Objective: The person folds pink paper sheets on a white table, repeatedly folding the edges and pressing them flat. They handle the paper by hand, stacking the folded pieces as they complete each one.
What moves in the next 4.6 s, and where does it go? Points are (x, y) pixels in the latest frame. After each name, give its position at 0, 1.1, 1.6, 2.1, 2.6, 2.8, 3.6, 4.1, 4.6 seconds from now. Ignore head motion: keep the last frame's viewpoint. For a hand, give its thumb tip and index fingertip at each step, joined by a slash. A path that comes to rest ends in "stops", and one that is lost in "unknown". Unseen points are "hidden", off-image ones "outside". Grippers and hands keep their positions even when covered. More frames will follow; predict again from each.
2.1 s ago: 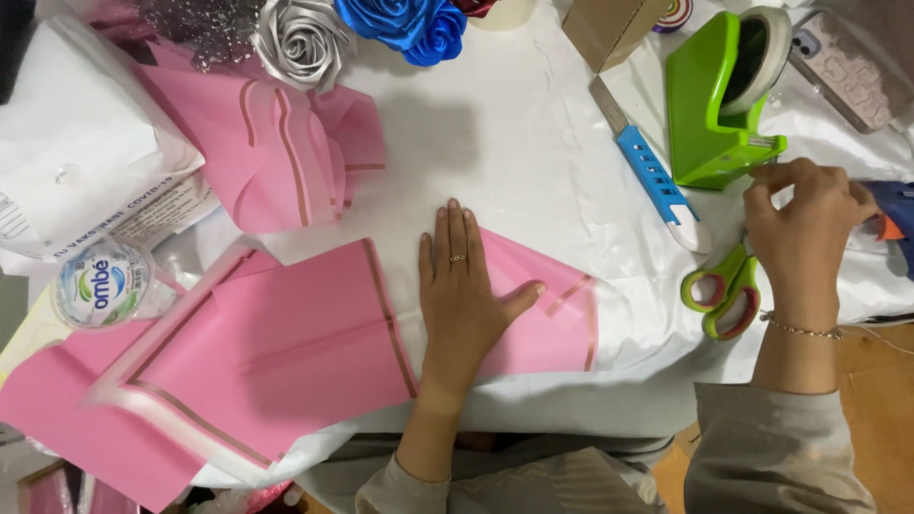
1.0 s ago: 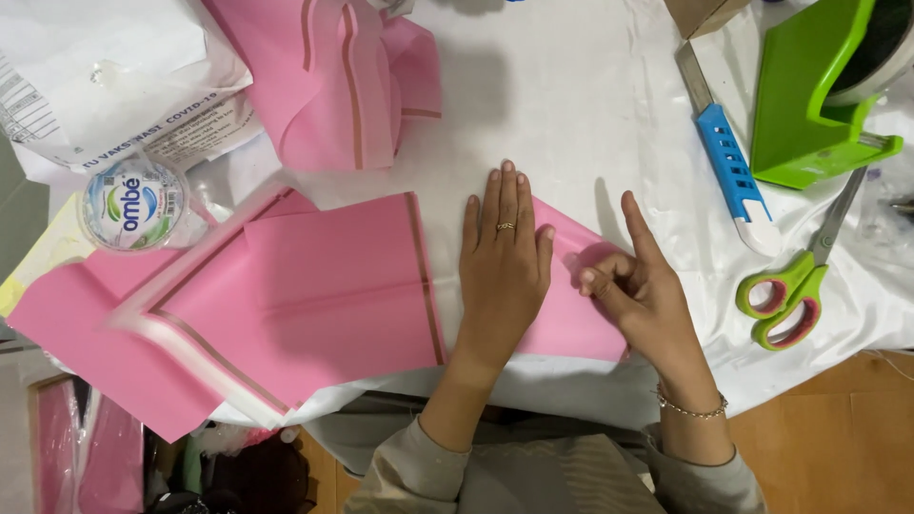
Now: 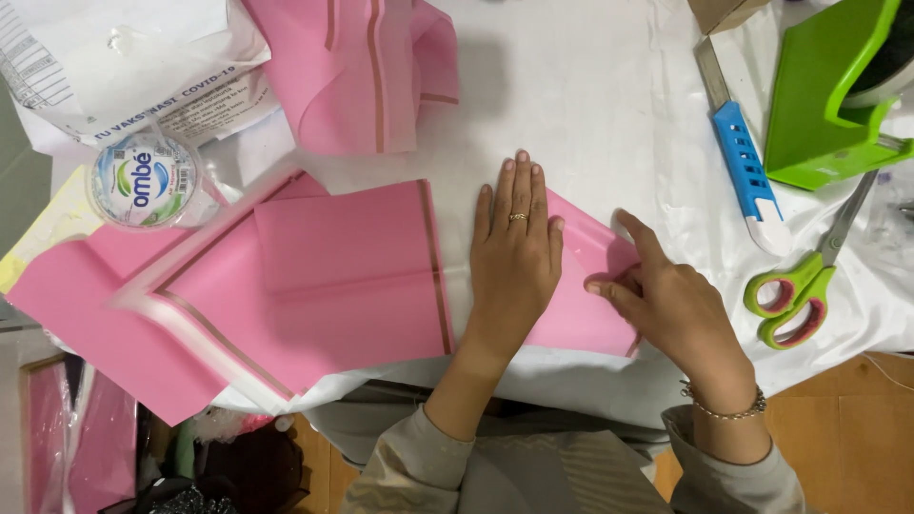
pink paper sheet with gold stripe: (576, 283) (588, 267) (593, 263) (601, 255) (606, 257) (610, 258) (625, 265) stops
left hand: (557, 215)/(537, 167) (494, 240)/(530, 188) (555, 245)/(557, 212) (554, 241)/(548, 197) (563, 239)/(552, 188) (569, 240)/(552, 186) (626, 278)/(576, 189) (630, 288)/(581, 189) (628, 285)/(577, 186)
right hand: (596, 285)/(623, 220) (548, 347)/(541, 327) (607, 296)/(614, 313) (640, 275)/(640, 293) (644, 275)/(647, 284) (649, 278)/(651, 284) (815, 218)/(836, 205) (883, 116)/(863, 122) outside

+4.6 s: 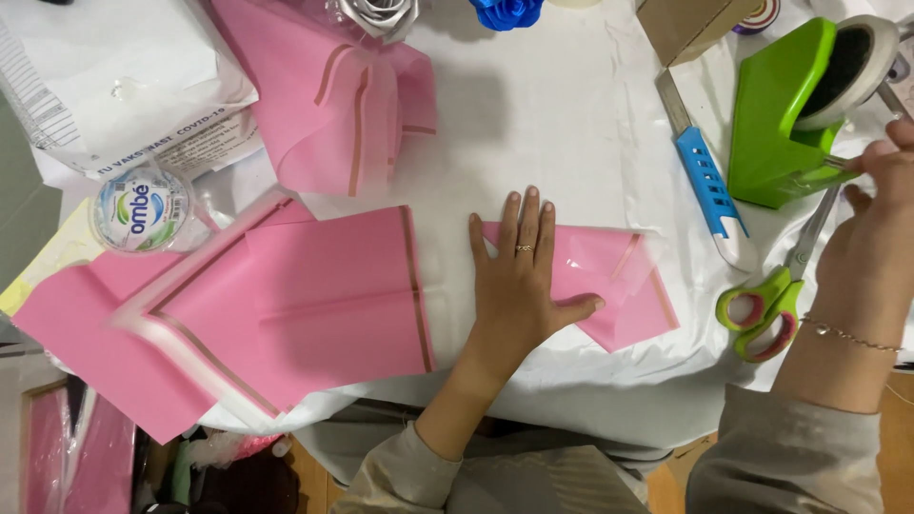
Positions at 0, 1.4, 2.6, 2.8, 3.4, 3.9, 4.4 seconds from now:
pink paper sheet with gold stripe: (596, 276) (599, 279) (584, 285) (584, 284) (587, 279) (604, 279) (447, 118)
left hand: (603, 299)/(548, 206) (605, 303)/(552, 208) (607, 305)/(553, 208) (607, 306)/(553, 208) (609, 307)/(553, 209) (602, 313)/(534, 223) (249, 370)/(205, 331)
right hand: (868, 150)/(875, 142) (710, 251)/(701, 243) (582, 265)/(577, 205) (582, 265)/(580, 204) (614, 284)/(620, 211) (690, 261)/(677, 258) (560, 135)/(563, 119)

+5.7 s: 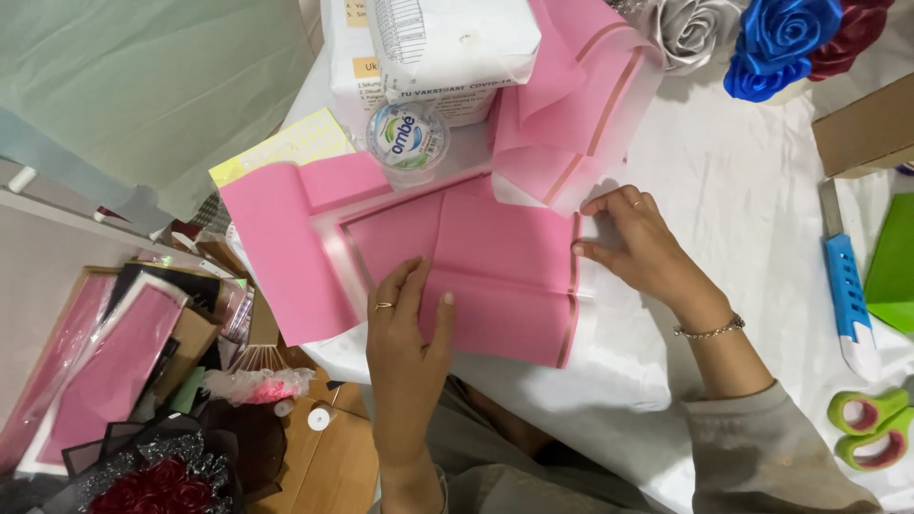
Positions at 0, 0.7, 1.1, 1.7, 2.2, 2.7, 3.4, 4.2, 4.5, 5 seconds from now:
pink paper sheet with gold stripe: (503, 281) (506, 280) (509, 280) (547, 283) (591, 292) (692, 319) (728, 326) (712, 338) stops
left hand: (444, 296)/(426, 259) (461, 300)/(441, 263) (464, 297)/(444, 260) (489, 307)/(472, 264) (556, 317)/(536, 262) (636, 350)/(625, 298) (733, 335)/(742, 286) (737, 308)/(749, 263) (719, 281)/(738, 242) (727, 282)/(739, 236)
right hand: (577, 249)/(585, 218) (576, 245)/(586, 232) (580, 248)/(588, 237) (634, 245)/(636, 243) (687, 279)/(702, 298) (775, 304)/(777, 299) (806, 342)/(803, 309) (754, 370)/(742, 333) (743, 377)/(735, 336) (743, 377)/(732, 343)

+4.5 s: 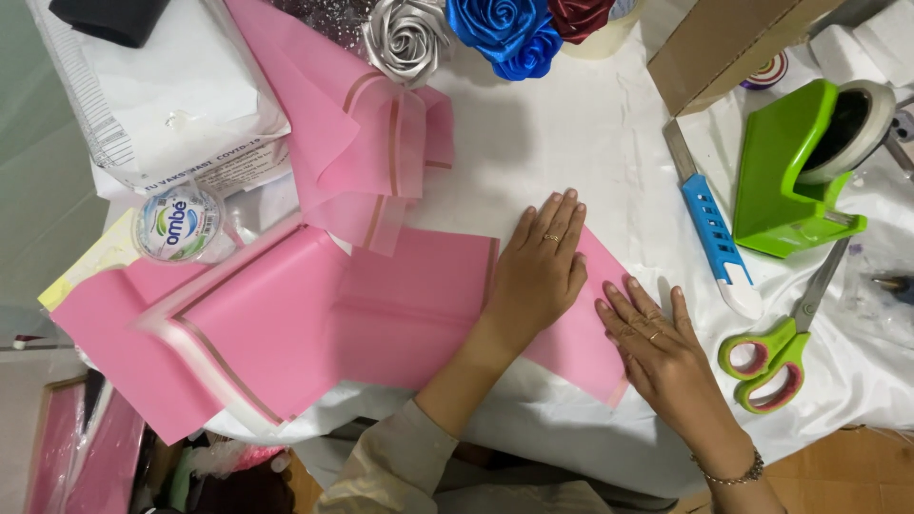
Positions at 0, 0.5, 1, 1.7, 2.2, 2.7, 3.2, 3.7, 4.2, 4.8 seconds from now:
left hand: (578, 250)/(583, 207) (588, 248)/(584, 201) (606, 293)/(583, 201) (605, 316)/(582, 201) (605, 314)/(581, 201) (611, 313)/(584, 200) (610, 318)/(581, 200) (588, 316)/(579, 203) (580, 260)/(578, 206) (594, 307)/(579, 204)
right hand: (618, 343)/(596, 306) (616, 344)/(595, 313) (668, 376)/(645, 368) (846, 185)/(831, 196) (822, 222)/(807, 238) (824, 247)/(832, 255) (667, 279)/(656, 266) (605, 285)/(635, 231) (627, 290)/(647, 234) (606, 271)/(625, 228)

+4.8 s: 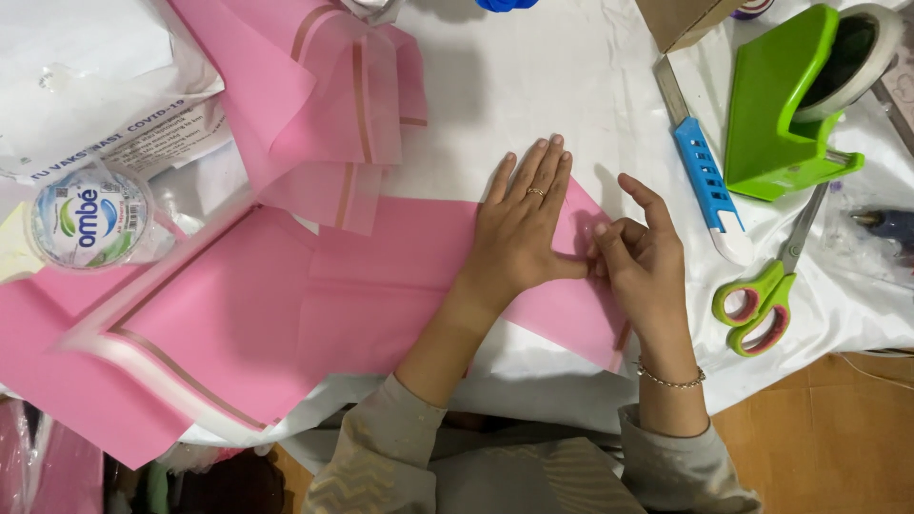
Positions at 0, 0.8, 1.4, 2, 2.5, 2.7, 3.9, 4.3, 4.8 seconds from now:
pink paper sheet with gold stripe: (566, 286) (570, 283) (580, 266) (585, 267) (591, 268) stops
left hand: (586, 266)/(566, 155) (573, 208)/(565, 158) (570, 197)/(566, 151) (534, 179)/(541, 163) (555, 230)/(570, 207) (565, 244)/(570, 204) (547, 222)/(531, 173) (560, 236)/(565, 190) (566, 244)/(563, 187)
right hand: (601, 228)/(619, 180) (588, 236)/(603, 184) (522, 333)/(546, 271) (487, 335)/(507, 279) (585, 292)/(591, 296) (603, 285)/(606, 296) (613, 308)/(629, 305) (608, 303)/(643, 295) (615, 306)/(641, 296)

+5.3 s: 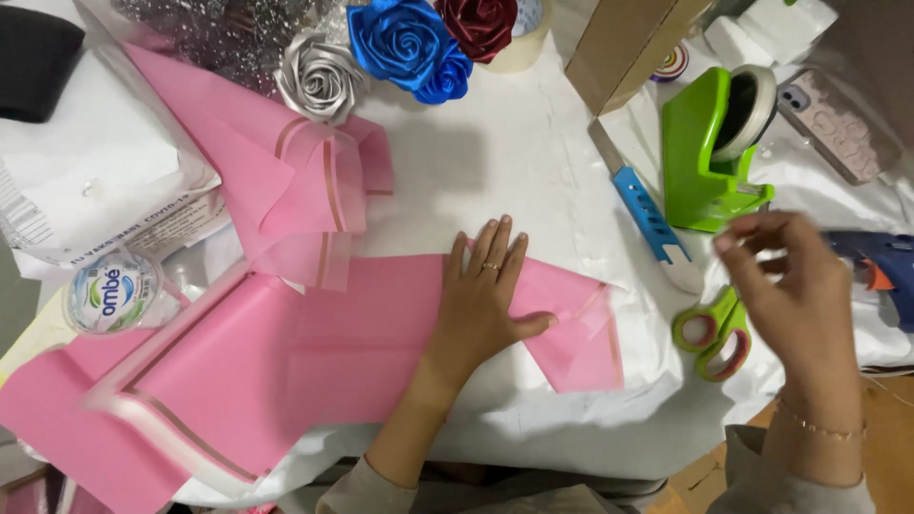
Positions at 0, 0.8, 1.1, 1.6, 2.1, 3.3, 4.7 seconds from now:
left hand: (555, 313)/(522, 237) (561, 335)/(525, 236) (563, 337)/(529, 237) (568, 335)/(530, 236) (573, 344)/(531, 238) (555, 341)/(521, 233) (557, 351)/(522, 234)
right hand: (718, 245)/(728, 236) (767, 165)/(762, 179) (739, 202)/(740, 216) (750, 207)/(760, 213) (755, 227)/(761, 233) (559, 290)/(557, 276) (540, 288)/(545, 228)

